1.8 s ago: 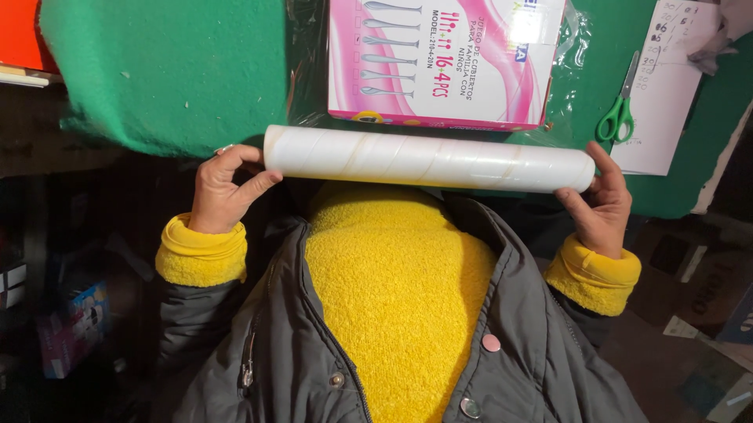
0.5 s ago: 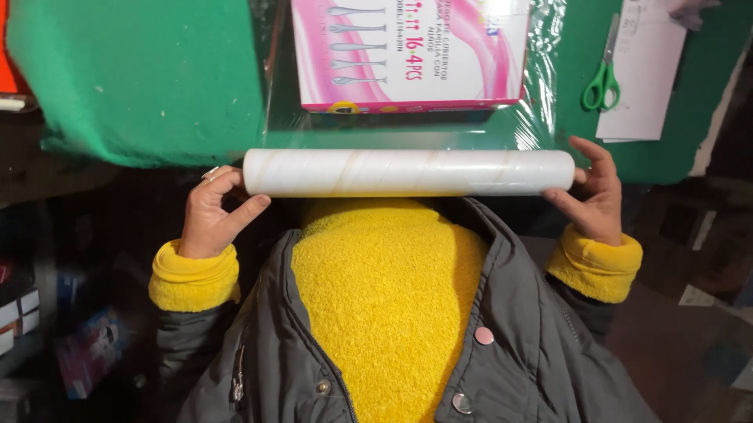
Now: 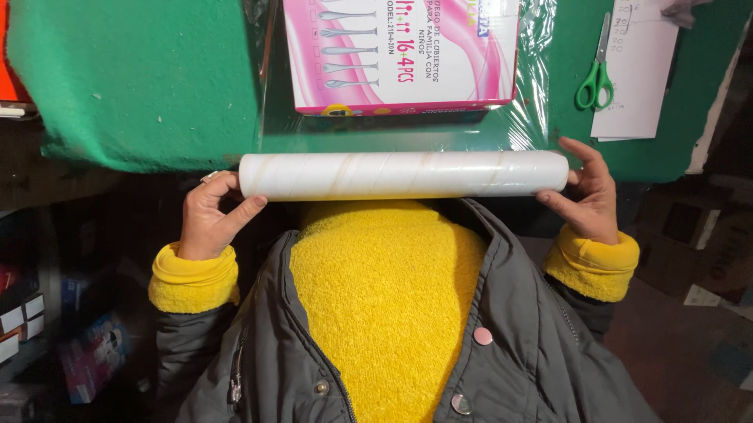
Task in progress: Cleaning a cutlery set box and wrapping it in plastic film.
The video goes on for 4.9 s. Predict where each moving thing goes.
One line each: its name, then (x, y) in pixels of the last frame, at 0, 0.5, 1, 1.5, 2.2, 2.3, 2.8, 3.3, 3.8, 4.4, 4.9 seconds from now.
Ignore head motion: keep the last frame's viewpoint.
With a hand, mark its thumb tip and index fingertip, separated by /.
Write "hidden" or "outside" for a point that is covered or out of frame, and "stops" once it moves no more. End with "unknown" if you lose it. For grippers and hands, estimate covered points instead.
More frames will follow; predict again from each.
roll of clear plastic film: (404, 175) (411, 171) (410, 172) (411, 172) (412, 106) (412, 103) (407, 94) (401, 100) (408, 101) (402, 99) (404, 96)
left hand: (265, 198)/(255, 185) (265, 192)/(254, 185) (268, 195)/(259, 184) (270, 194)/(258, 185) (246, 125)/(235, 108) (243, 115)/(232, 103) (217, 89)/(191, 80) (355, 129)/(319, 76) (362, 124)/(328, 61) (349, 138)/(317, 61) (344, 130)/(323, 58)
right hand: (538, 196)/(564, 141) (545, 194)/(573, 139) (546, 194)/(573, 141) (549, 195)/(578, 143) (588, 131)/(639, 72) (588, 126)/(643, 61) (607, 75)/(641, 39) (617, 76)/(657, 53) (435, 131)/(460, 69) (429, 139)/(455, 54) (448, 142)/(478, 42)

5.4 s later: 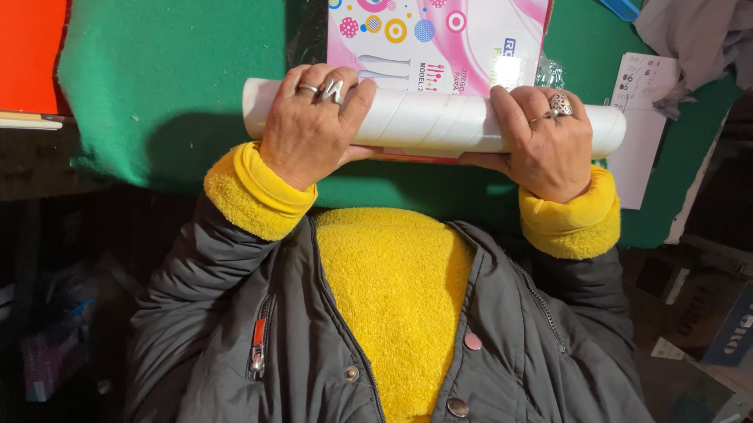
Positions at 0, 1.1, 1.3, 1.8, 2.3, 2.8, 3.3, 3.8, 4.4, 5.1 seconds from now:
roll of clear plastic film: (434, 121) (432, 109) (435, 105) (435, 106) (446, 97) (452, 62) (451, 56) (454, 40) (459, 47) (462, 15)
left hand: (370, 147)/(368, 84) (401, 160)/(422, 150) (406, 180)/(436, 164) (446, 179)/(477, 164) (456, 178)/(495, 164) (438, 203)/(484, 162) (411, 195)/(451, 145) (411, 196)/(451, 143) (409, 202)/(454, 147) (406, 203)/(456, 145)
right hand: (464, 158)/(500, 92) (473, 150)/(486, 80) (477, 148)/(490, 75) (469, 148)/(481, 74) (456, 133)/(471, 64) (469, 87)/(486, 20) (474, 90)/(482, 27) (470, 91)/(486, 26) (471, 79)/(484, 3) (474, 67)/(486, 0)

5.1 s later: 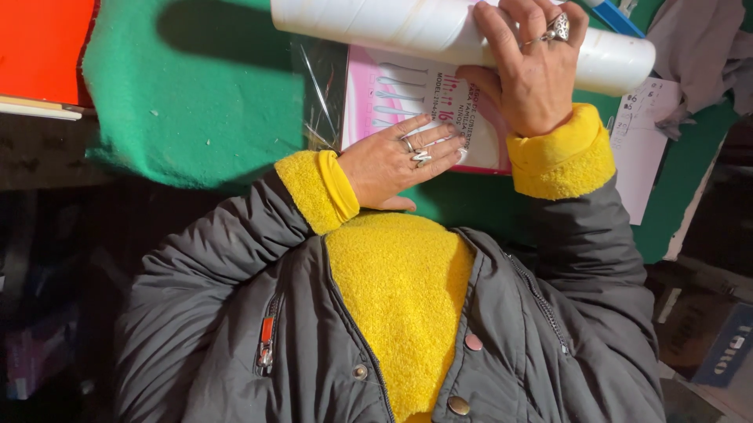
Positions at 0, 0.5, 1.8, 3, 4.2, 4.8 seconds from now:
roll of clear plastic film: (464, 31) (464, 25) (456, 4) (461, 1) outside outside
left hand: (408, 209)/(457, 153) (424, 206)/(441, 115) (418, 175)/(434, 103) (411, 131)/(404, 48) (440, 145)/(438, 65) (439, 141)/(438, 60)
right hand: (474, 79)/(486, 17) (469, 66)/(481, 14) (484, 45)/outside (429, 145)/(439, 76) (518, 37)/outside (515, 9)/outside

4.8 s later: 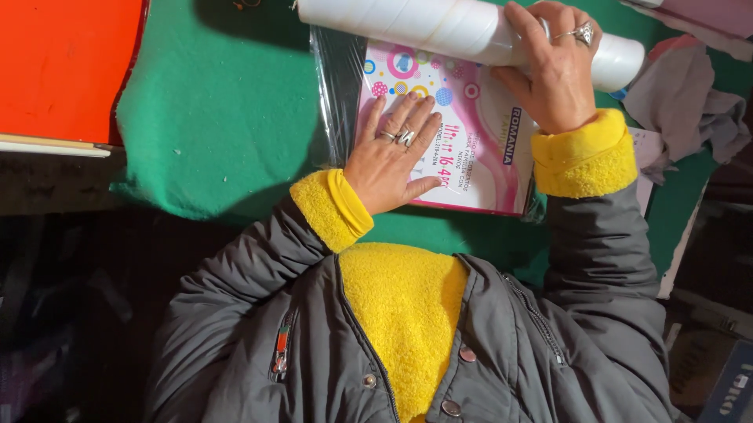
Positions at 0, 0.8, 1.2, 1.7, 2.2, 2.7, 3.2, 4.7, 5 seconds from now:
left hand: (437, 183)/(435, 114) (440, 181)/(436, 113) (431, 163)/(415, 88) (412, 140)/(396, 74) (414, 142)/(399, 75) (410, 128)/(402, 63) (412, 128)/(411, 70) (345, 172)/(305, 115) (304, 153)/(252, 106)
right hand: (501, 73)/(514, 18) (507, 61)/(513, 13) (507, 55)/(511, 9) (502, 58)/(510, 4) (501, 55)/(510, 7) (430, 149)/(437, 85) (432, 156)/(453, 83) (433, 213)/(449, 150) (495, 210)/(537, 164)

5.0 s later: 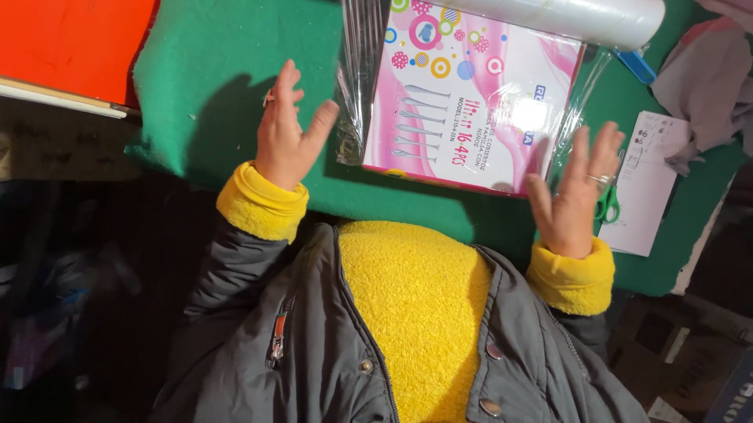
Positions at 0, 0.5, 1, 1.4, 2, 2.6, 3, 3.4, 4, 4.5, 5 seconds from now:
pink and white cutlery set box: (471, 98) (471, 98) (471, 98) (471, 98) (470, 102) (458, 116) (440, 139) (444, 132) (445, 108) stops
left hand: (336, 111)/(288, 60) (347, 15)/(348, 1) (370, 16)/(355, 5) (363, 13)/(359, 3) (369, 16)/(367, 14) (367, 24)/(373, 21) (344, 60)/(350, 61) (318, 31)/(339, 43) (334, 60)/(333, 74) (337, 56)/(324, 64) (316, 91)/(328, 107)
right hand: (524, 180)/(574, 130) (606, 170)/(659, 143) (606, 107)/(633, 86) (600, 73)/(586, 83) (575, 67)/(564, 74) (559, 89)/(552, 87) (536, 115)/(531, 109) (568, 103)/(561, 101) (495, 159)/(517, 91) (473, 172)/(472, 113) (471, 171)/(472, 111)

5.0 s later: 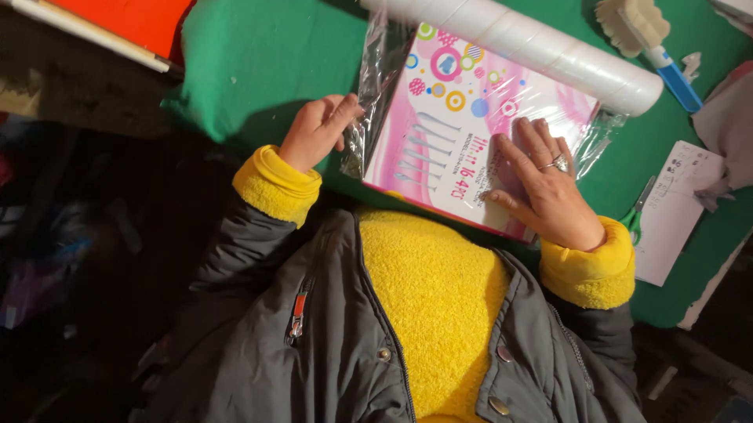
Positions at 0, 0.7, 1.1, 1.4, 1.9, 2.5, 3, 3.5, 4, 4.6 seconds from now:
left hand: (347, 98)/(354, 114) (351, 164)/(350, 155) (338, 171)/(336, 168) (323, 141)/(316, 137) (440, 173)/(445, 106) (429, 179)/(444, 109) (429, 178)/(443, 108) (423, 176)/(429, 104) (493, 171)/(484, 43) (473, 185)/(475, 89)
right hand: (492, 199)/(501, 141) (490, 195)/(502, 135) (491, 196)/(503, 139) (494, 197)/(504, 140) (487, 200)/(507, 141) (599, 149)/(610, 130) (583, 133)/(574, 151) (580, 137)/(577, 156) (589, 146)/(676, 68) (464, 165)/(505, 104)

